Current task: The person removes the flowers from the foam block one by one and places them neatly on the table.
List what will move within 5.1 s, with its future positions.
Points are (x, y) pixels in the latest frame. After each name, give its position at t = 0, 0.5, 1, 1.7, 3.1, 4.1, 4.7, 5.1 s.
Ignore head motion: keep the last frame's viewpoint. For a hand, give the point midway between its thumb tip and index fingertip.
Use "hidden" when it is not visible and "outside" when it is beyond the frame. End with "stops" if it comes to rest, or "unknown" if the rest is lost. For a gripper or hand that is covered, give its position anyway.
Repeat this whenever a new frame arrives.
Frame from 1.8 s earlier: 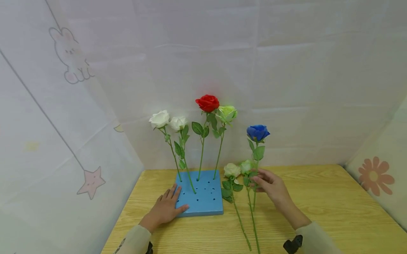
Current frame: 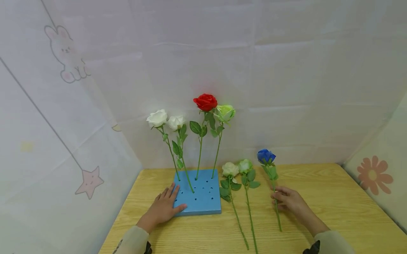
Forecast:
blue rose: (272, 181) (270, 185) (267, 187) (264, 186) stops
right hand: (268, 191) (267, 194) (265, 194) (263, 193) (242, 178) (220, 173) (208, 173) (201, 173)

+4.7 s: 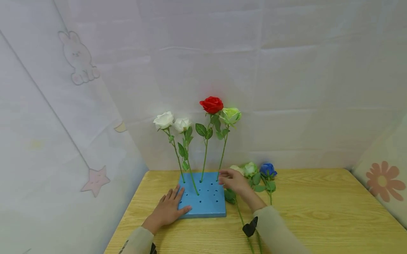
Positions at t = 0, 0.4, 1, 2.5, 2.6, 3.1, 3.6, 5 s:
white rose with leafy stem: (188, 155) (188, 155) (188, 155) (188, 155) (188, 155) (189, 154) (189, 149) (201, 148)
right hand: (213, 175) (206, 176) (198, 175) (185, 176) (185, 176) (187, 176) (185, 171) (200, 176)

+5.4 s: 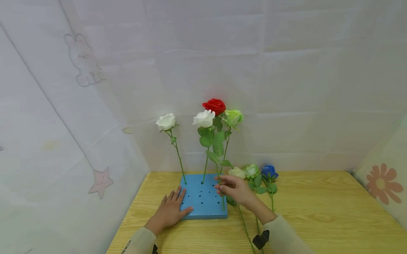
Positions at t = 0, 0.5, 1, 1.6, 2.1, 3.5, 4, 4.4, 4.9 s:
white rose with leafy stem: (215, 152) (230, 155) (248, 158) (263, 164) (271, 169) (291, 180) (294, 186) (296, 191) (296, 197)
right hand: (212, 183) (228, 188) (244, 191) (257, 193) (267, 196) (286, 203) (289, 207) (292, 212) (291, 218)

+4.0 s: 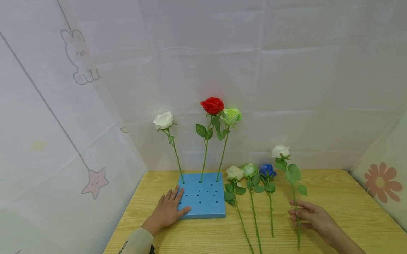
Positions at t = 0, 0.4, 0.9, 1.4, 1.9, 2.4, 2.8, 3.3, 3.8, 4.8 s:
white rose with leafy stem: (293, 186) (294, 190) (294, 196) stops
right hand: (287, 206) (290, 211) (289, 217) (289, 217) (289, 216) (290, 213) (284, 203) (273, 191) (262, 182) (243, 170)

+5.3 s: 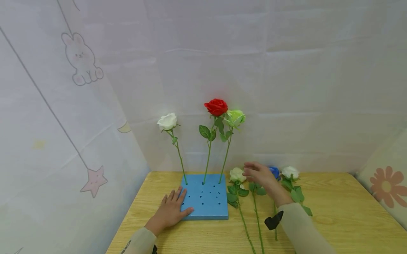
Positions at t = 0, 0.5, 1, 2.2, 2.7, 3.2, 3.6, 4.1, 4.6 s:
lime green rose: (230, 140) (230, 140) (230, 140) (230, 140) (231, 141) (236, 136) (240, 133) (245, 137) (252, 141)
right hand: (239, 166) (230, 164) (224, 162) (215, 162) (216, 163) (219, 158) (223, 157) (230, 161) (238, 166)

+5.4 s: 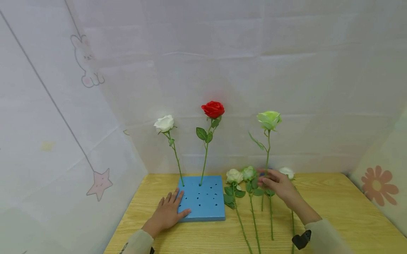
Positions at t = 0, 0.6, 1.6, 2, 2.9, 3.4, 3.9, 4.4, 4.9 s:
lime green rose: (268, 151) (281, 159) (302, 176) (311, 183) (317, 195) (315, 200) stops
right hand: (255, 175) (267, 184) (291, 196) (300, 201) (310, 213) (311, 217) (312, 216) (312, 214) (312, 210)

